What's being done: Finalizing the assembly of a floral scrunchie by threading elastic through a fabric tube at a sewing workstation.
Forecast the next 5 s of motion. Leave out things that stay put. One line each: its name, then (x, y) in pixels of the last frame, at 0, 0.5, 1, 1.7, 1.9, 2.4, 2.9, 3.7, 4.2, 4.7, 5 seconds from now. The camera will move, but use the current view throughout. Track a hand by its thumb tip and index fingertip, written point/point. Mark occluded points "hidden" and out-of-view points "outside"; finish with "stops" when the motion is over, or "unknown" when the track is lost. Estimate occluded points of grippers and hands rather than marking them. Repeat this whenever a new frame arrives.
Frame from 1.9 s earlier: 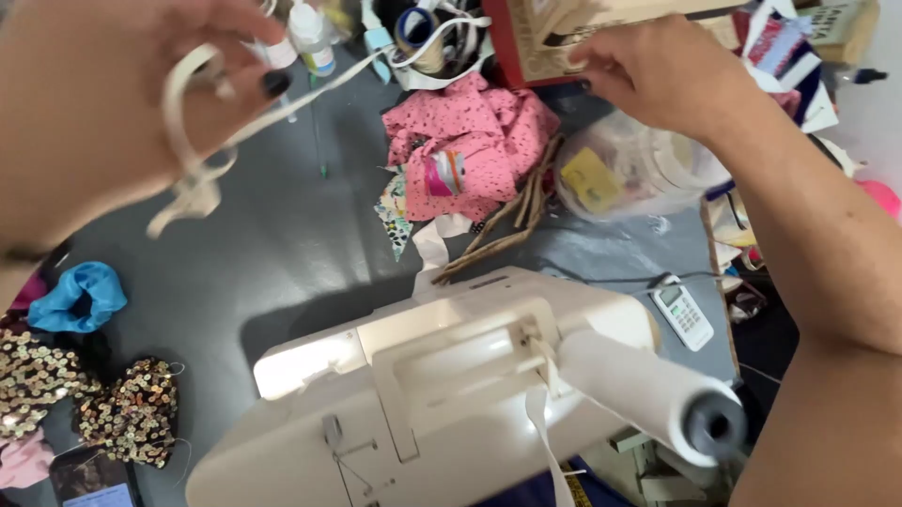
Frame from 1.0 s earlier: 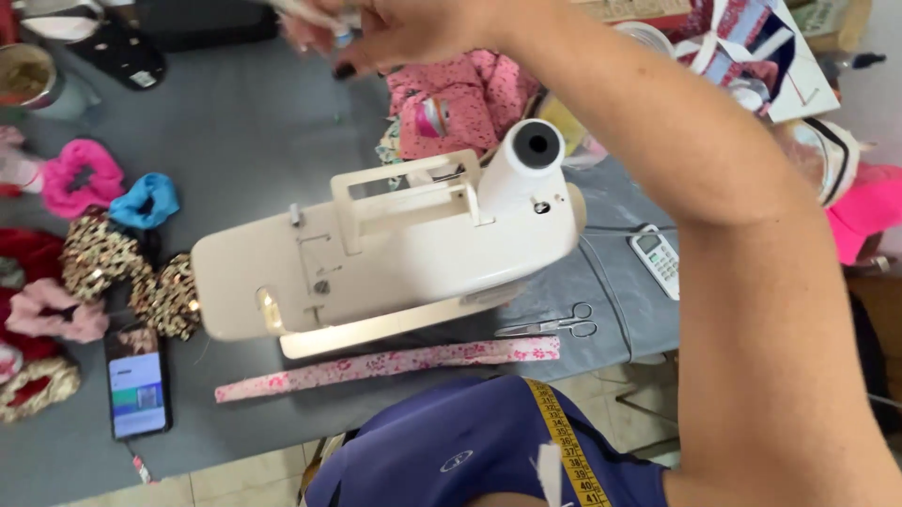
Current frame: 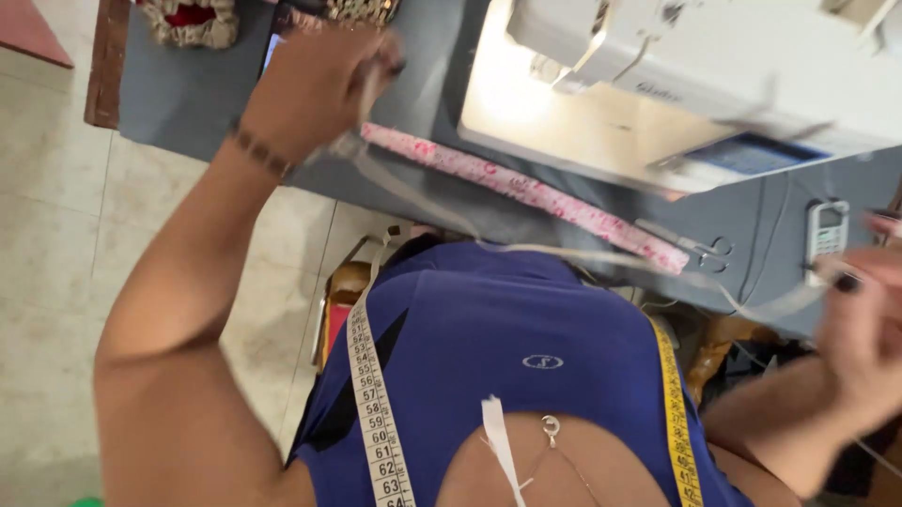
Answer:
white elastic strip: (564, 253) (566, 247) (566, 210) (563, 216) (580, 228) (599, 177) (572, 176) (646, 202) (614, 220) (610, 231) (558, 222)
tangled bundle of white elastic: (352, 138) (483, 77) stops
left hand: (372, 65)/(379, 71) (528, 229)/(532, 247) (374, 143)/(378, 156) (576, 244)/(602, 204) (569, 246)/(575, 257) (538, 190)/(561, 182) (563, 187)/(576, 196) (566, 202)/(563, 228) (518, 201)/(506, 229) (475, 205)/(480, 214) (393, 166)/(394, 174)
right hand: (817, 266)/(812, 264) (610, 242)/(610, 242) (785, 282)/(761, 282) (575, 242)/(567, 241) (621, 232)/(609, 235) (658, 254)/(651, 245) (571, 276)/(562, 254) (727, 201)/(729, 217) (699, 243)/(721, 244) (751, 251)/(728, 257) (719, 259)/(697, 266)

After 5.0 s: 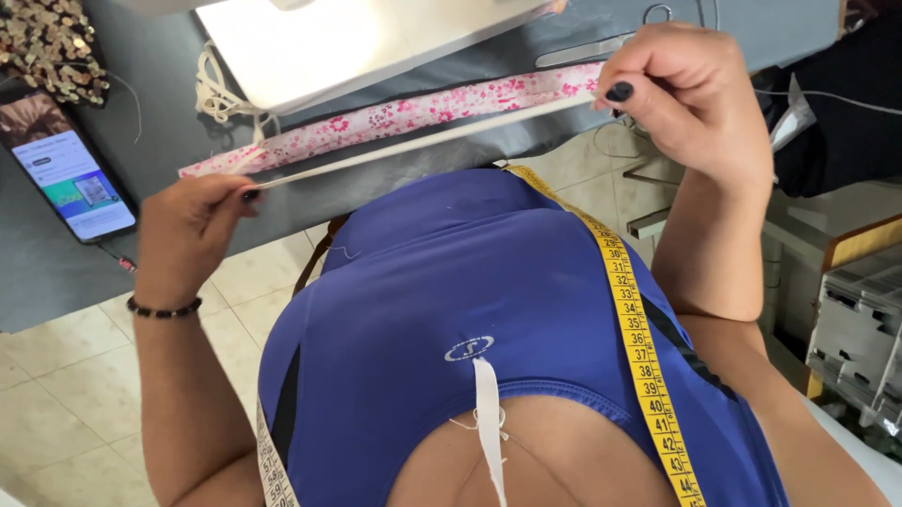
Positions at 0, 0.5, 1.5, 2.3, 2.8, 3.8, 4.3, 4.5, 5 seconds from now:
white elastic strip: (430, 139) (441, 74) (504, 119) (402, 150) (463, 124) (461, 148) (482, 142) (504, 133) (470, 113)
left hand: (243, 187)/(253, 192) (445, 159)/(439, 63) (380, 179)/(395, 204) (338, 84)/(361, 72) (453, 164)/(468, 176) (441, 154)/(451, 152) (392, 169)/(405, 188) (395, 168)/(412, 202) (409, 150)/(415, 200)
right hand: (613, 78)/(599, 96) (474, 70)/(457, 79) (722, 7)/(712, 12) (437, 210)/(438, 195) (483, 122)/(470, 58) (448, 174)/(427, 115) (542, 119)/(535, 127) (626, 66)/(595, 88) (524, 98)/(523, 80)

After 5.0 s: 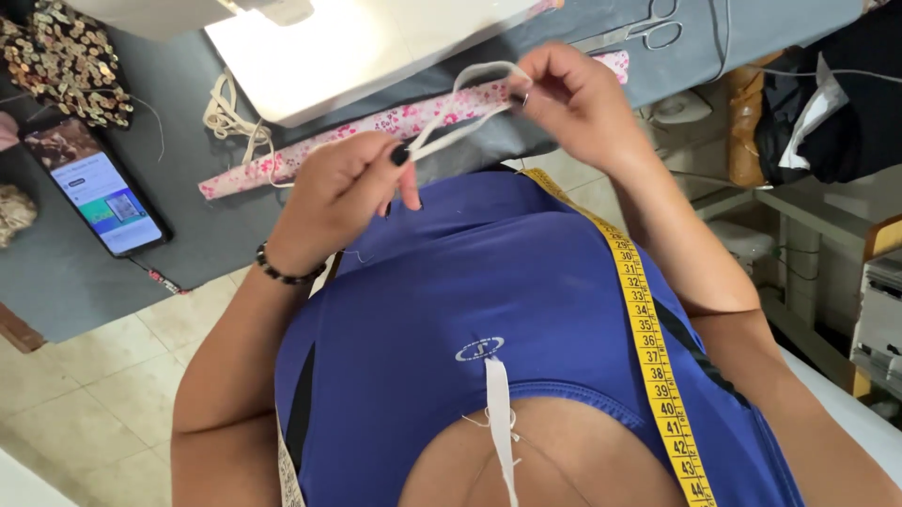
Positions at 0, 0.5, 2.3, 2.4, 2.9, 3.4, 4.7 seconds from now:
white elastic strip: (465, 113) (441, 145) (429, 73) (415, 69) (431, 66) (444, 79) (441, 72)
metal scissors: (627, 32) (627, 32) (623, 34) (637, 32) (525, 148) (533, 142) (525, 154)
left hand: (403, 152)/(414, 201) (371, 156)/(371, 205) (430, 85)/(450, 94) (417, 79)/(441, 71) (443, 92)/(466, 81) (452, 103)/(473, 91) (449, 95)/(472, 90)
right hand: (521, 94)/(519, 77) (508, 132)/(492, 134) (705, 36)/(694, 25) (714, 41)/(715, 30) (558, 195)/(567, 155) (552, 189)/(566, 155) (555, 191)/(574, 174)

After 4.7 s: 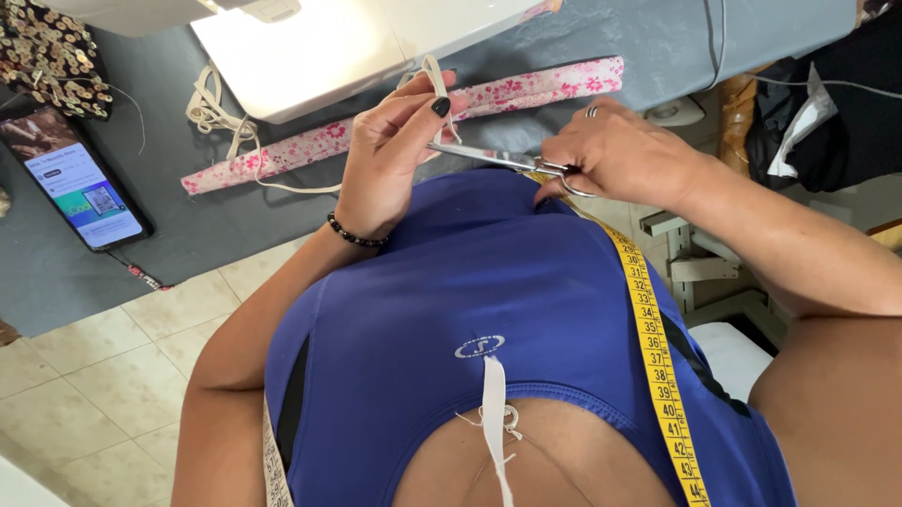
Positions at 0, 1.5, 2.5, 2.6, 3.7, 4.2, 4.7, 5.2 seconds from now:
white elastic strip: (435, 82) (563, 54) (489, 119) (489, 120) (548, 43) (555, 76) (566, 121) (555, 122)
tangled bundle of white elastic: (213, 107) (195, 116) hidden hidden hidden hidden hidden hidden
metal scissors: (519, 162) (633, 53) stops
left hand: (443, 105)/(466, 100) (308, 193)/(307, 187) outside outside (559, 65)/(569, 93) (558, 90)/(567, 118) (558, 125)/(555, 170) (544, 127)/(544, 147)
right hand: (547, 201)/(566, 184) (560, 85)/(549, 104) (492, 139)/(496, 159) (494, 142)/(497, 163) (556, 81)/(543, 115) (593, 99)/(583, 79) (556, 144)/(547, 111) (554, 131)/(559, 94)

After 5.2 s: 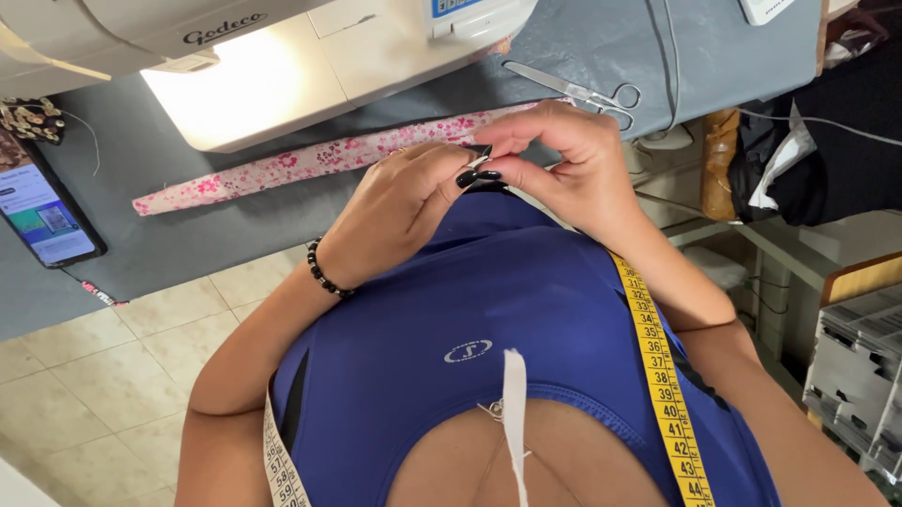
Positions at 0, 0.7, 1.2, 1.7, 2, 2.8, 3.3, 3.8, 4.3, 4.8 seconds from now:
white elastic strip: (478, 163) (482, 161) (479, 115) (471, 98) (445, 129) (474, 172) (443, 199) (447, 214) (446, 214) (439, 226)
left hand: (464, 169)/(470, 185) (467, 174)/(477, 191) (380, 160)/(389, 150) (257, 166)/(259, 166) (205, 184)/(222, 204) (413, 187)/(420, 183) (354, 198)/(378, 187) (426, 215)/(445, 233) (439, 210)/(432, 252) (449, 213)/(444, 251)
right hand: (478, 171)/(480, 137) (475, 168)/(472, 140) (586, 71)/(584, 70) (743, 23)/(737, 18) (684, 63)/(687, 65) (541, 90)/(528, 78) (522, 142)/(505, 150) (457, 193)/(454, 175) (452, 198)/(444, 175) (455, 199)/(449, 192)

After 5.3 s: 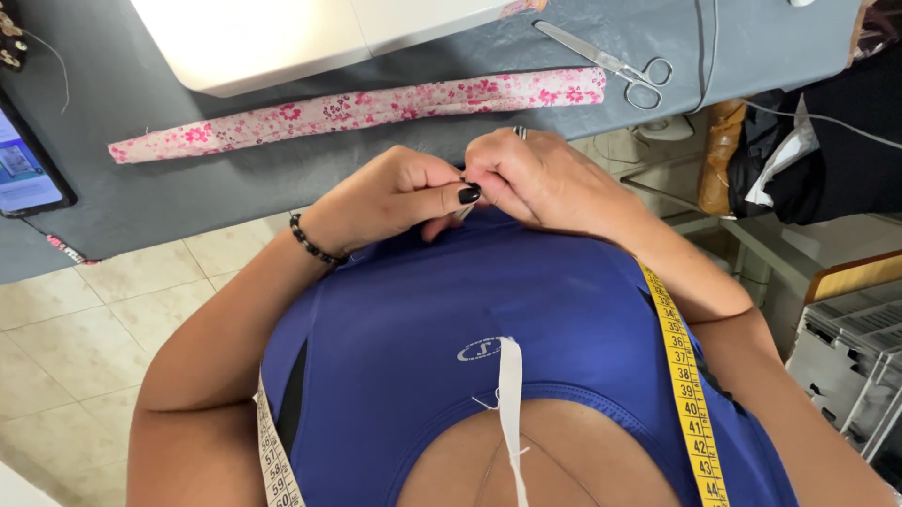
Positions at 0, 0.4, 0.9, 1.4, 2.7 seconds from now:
white elastic strip: (467, 206) (463, 138) (487, 103) (496, 129) (493, 39)
left hand: (477, 201)/(439, 239) (422, 158)/(446, 157) (388, 126)/(369, 132) (444, 163)/(450, 123) (247, 96)/(233, 85)
right hand: (476, 175)/(472, 166) (477, 184)/(483, 184) (617, 42)/(599, 126) (560, 112)/(543, 118) outside/(669, 3)

